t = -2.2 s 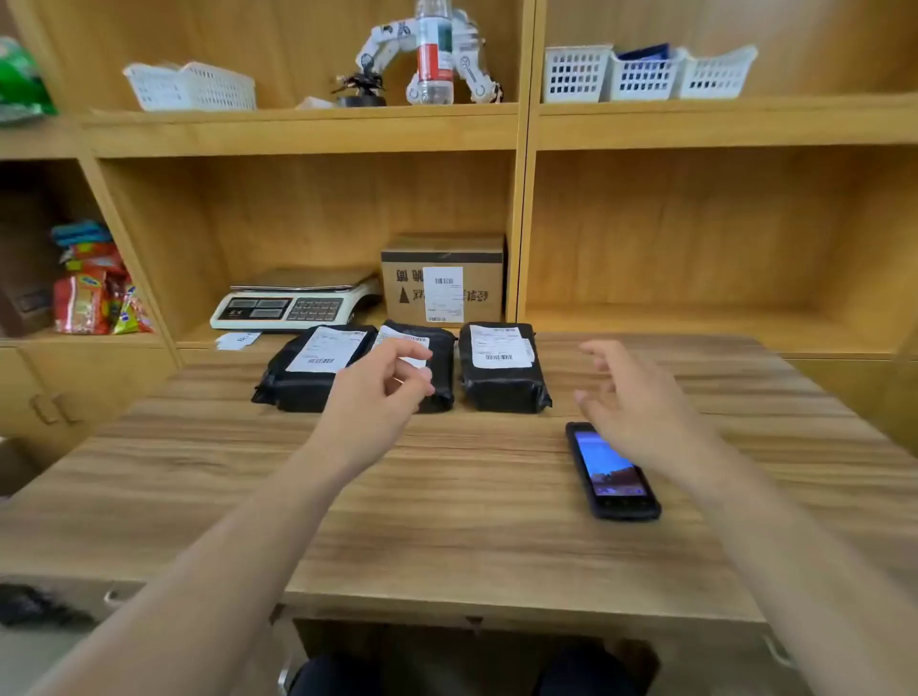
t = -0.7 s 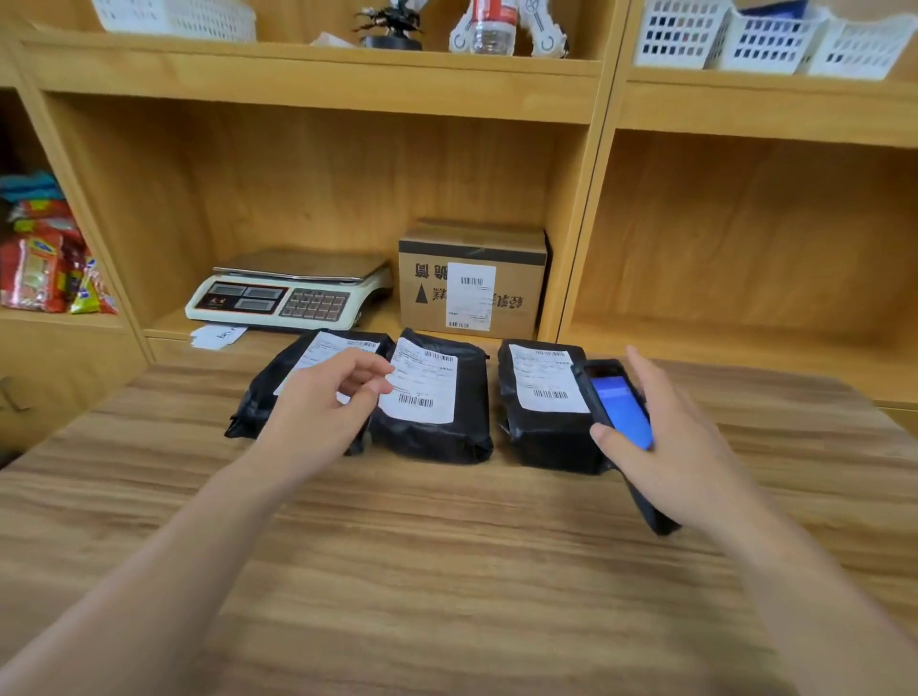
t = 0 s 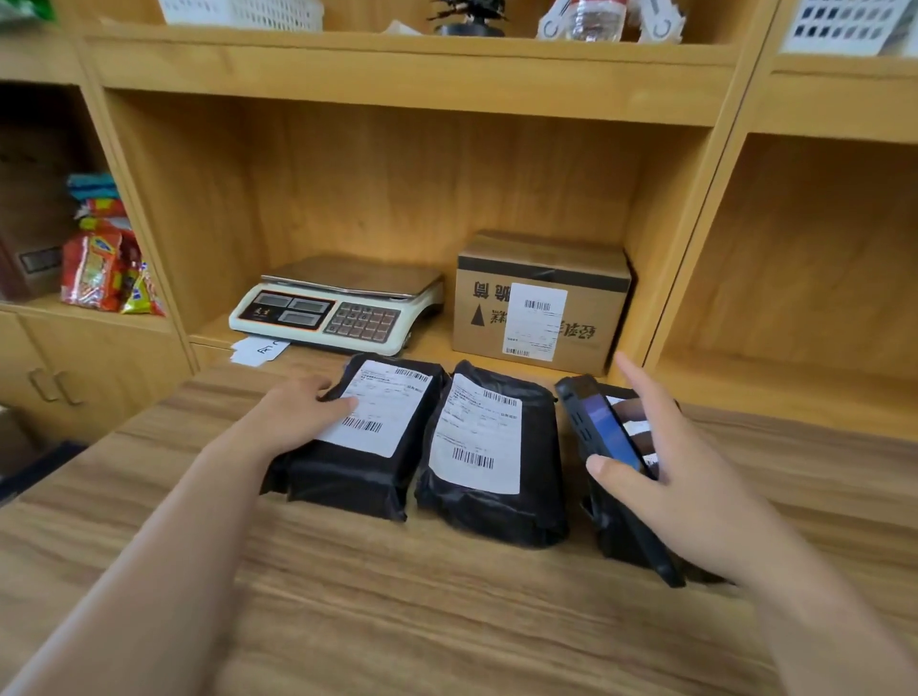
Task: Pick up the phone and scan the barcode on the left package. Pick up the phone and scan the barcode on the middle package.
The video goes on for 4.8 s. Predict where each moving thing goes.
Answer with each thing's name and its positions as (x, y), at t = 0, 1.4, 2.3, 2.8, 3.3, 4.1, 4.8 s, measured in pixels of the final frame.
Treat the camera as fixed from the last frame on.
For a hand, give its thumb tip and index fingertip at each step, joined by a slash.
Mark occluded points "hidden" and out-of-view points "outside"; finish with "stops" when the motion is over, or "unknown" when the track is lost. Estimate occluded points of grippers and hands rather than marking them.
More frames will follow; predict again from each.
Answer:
black handheld phone scanner: (621, 474) (606, 495) (600, 511) (611, 483) (624, 474) (641, 466) (673, 456)
black package with white label: (356, 435) (426, 322) (415, 306) (380, 378) (375, 428) (391, 438) (391, 438)
left hand: (356, 398)/(339, 390) (404, 335)/(378, 349) (385, 314)/(363, 334) (356, 339)/(341, 356) (350, 377)/(344, 390) (421, 389)/(419, 385) (466, 406)/(461, 360)
right hand: (589, 456)/(621, 345) (566, 500)/(585, 363) (563, 516)/(566, 385) (567, 489)/(600, 354) (583, 475)/(621, 347) (595, 467)/(639, 337) (615, 460)/(659, 329)

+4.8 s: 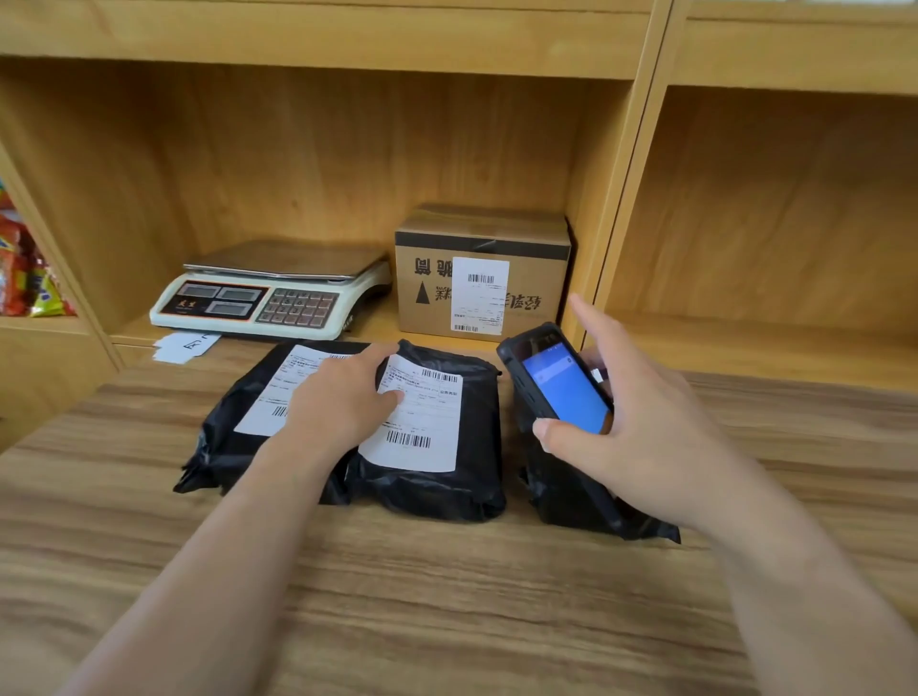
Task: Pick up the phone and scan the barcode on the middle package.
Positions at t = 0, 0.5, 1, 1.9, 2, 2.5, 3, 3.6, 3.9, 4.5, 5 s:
black handheld phone scanner: (575, 419) (574, 424) (570, 429) (569, 430) (569, 430) (570, 429) (558, 453) (541, 481) (542, 480) (547, 469) (551, 459)
black package with white label: (429, 429) (427, 427) (422, 427) (427, 424) (429, 422) (427, 362) (411, 316) (401, 302) (400, 304) (406, 310) (417, 332)
left hand: (400, 386)/(394, 339) (400, 395)/(391, 337) (393, 393)/(407, 369) (412, 380)/(414, 377) (413, 377)/(405, 377) (399, 338)/(376, 340) (375, 305)/(354, 311) (361, 291)/(345, 300) (360, 292)/(343, 297) (365, 300)/(348, 305) (379, 311)/(362, 318)
right hand: (534, 428)/(573, 290) (534, 430)/(573, 293) (531, 435)/(567, 298) (528, 438)/(564, 298) (529, 438)/(566, 297) (527, 436)/(566, 297) (516, 466)/(531, 322) (504, 496)/(500, 353) (504, 493)/(501, 349) (505, 480)/(517, 332) (506, 470)/(526, 319)

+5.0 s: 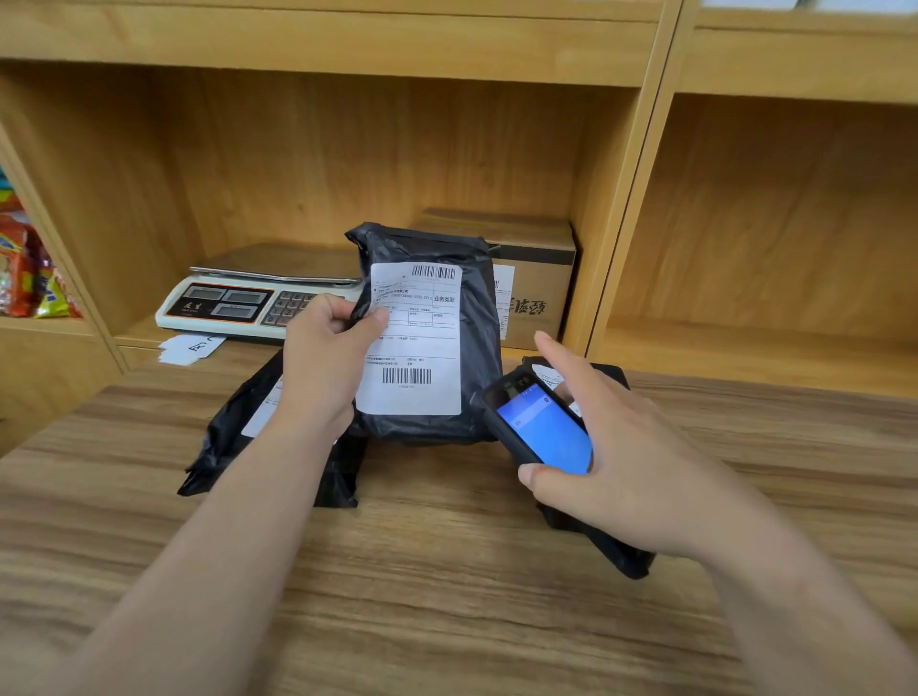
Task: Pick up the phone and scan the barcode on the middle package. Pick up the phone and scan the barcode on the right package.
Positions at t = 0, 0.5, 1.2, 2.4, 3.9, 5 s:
black handheld phone scanner: (562, 462) (568, 456) (570, 454) (600, 436) (673, 419) (675, 413)
black package with white label: (426, 334) (435, 389) (433, 425) (470, 455) stops
black package with white label: (585, 438) (585, 438) (585, 438) (585, 438) (665, 448) (639, 306)
left hand: (388, 313)/(371, 320) (396, 346)/(392, 354) (393, 372)/(394, 371) (419, 373)/(420, 346) (558, 418)/(562, 392) (503, 331)/(490, 270)
right hand: (517, 472)/(537, 322) (524, 461)/(546, 312) (525, 461)/(551, 310) (556, 440)/(584, 288) (625, 417)/(667, 276) (630, 408)/(675, 274)

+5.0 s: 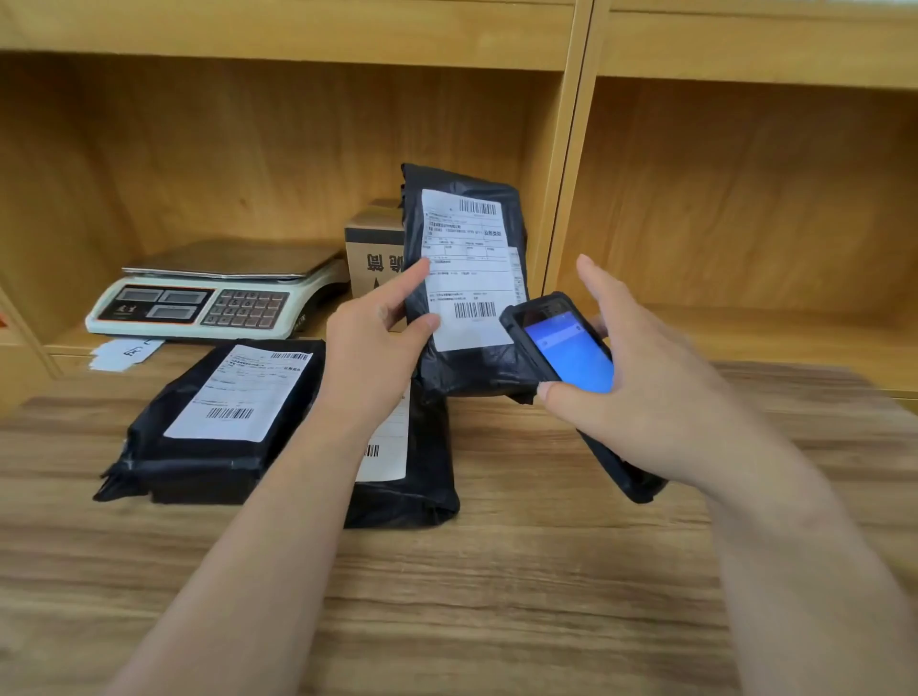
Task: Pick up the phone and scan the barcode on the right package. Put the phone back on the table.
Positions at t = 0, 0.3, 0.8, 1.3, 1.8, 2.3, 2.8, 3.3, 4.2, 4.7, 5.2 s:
black handheld phone scanner: (584, 390) (575, 406) (570, 420) (576, 408) (575, 416) (577, 404) (597, 381) (601, 377) (596, 384) (594, 383) (630, 416)
black package with white label: (468, 284) (451, 277) (439, 254) (436, 256) (434, 257) (450, 287) (505, 369) (531, 419) (539, 434) stops
left hand: (431, 320)/(416, 259) (418, 312)/(398, 252) (403, 301)/(383, 238) (404, 301)/(381, 239) (402, 302)/(382, 239) (409, 307)/(393, 255) (455, 359)/(454, 319) (478, 394)/(477, 362) (487, 420)/(491, 380) (452, 360)/(474, 326) (478, 358)/(491, 308)
right hand: (540, 388)/(582, 255) (530, 410)/(559, 278) (526, 425)/(543, 291) (530, 410)/(554, 277) (534, 422)/(549, 289) (530, 401)/(566, 268) (553, 370)/(603, 240) (557, 362)/(611, 237) (553, 372)/(598, 245) (548, 372)/(599, 240) (578, 401)/(641, 276)

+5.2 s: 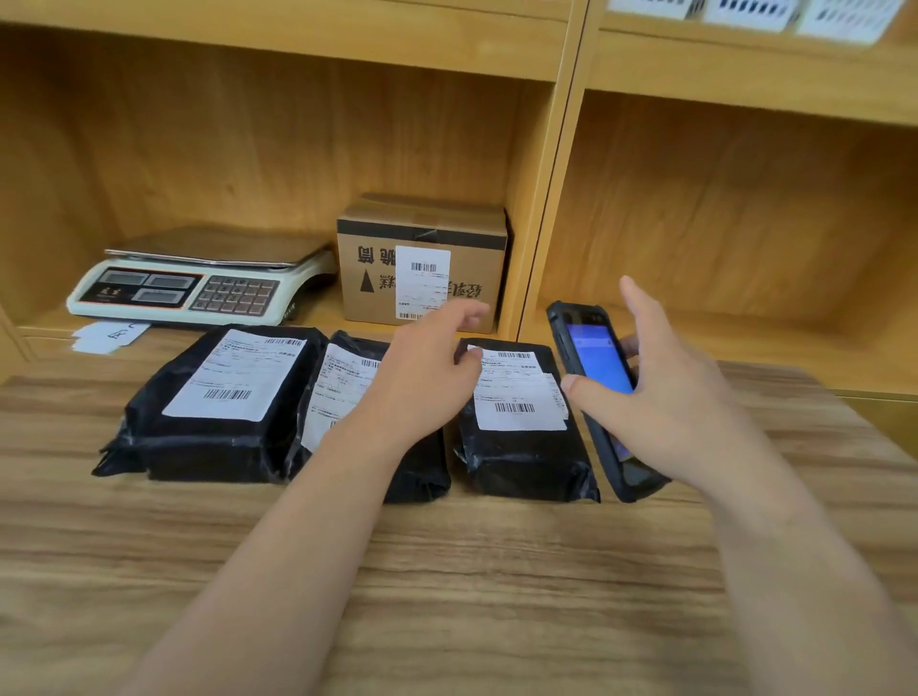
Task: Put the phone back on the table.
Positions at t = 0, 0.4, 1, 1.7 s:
black handheld phone scanner: (610, 397) (632, 481) (678, 653) outside
left hand: (471, 345)/(485, 299) (422, 426)/(428, 359) (417, 536)/(433, 468) (405, 564)/(431, 523)
right hand: (565, 382)/(623, 273) (592, 465)/(649, 356) (624, 628)/(674, 499) (644, 669)/(651, 518)

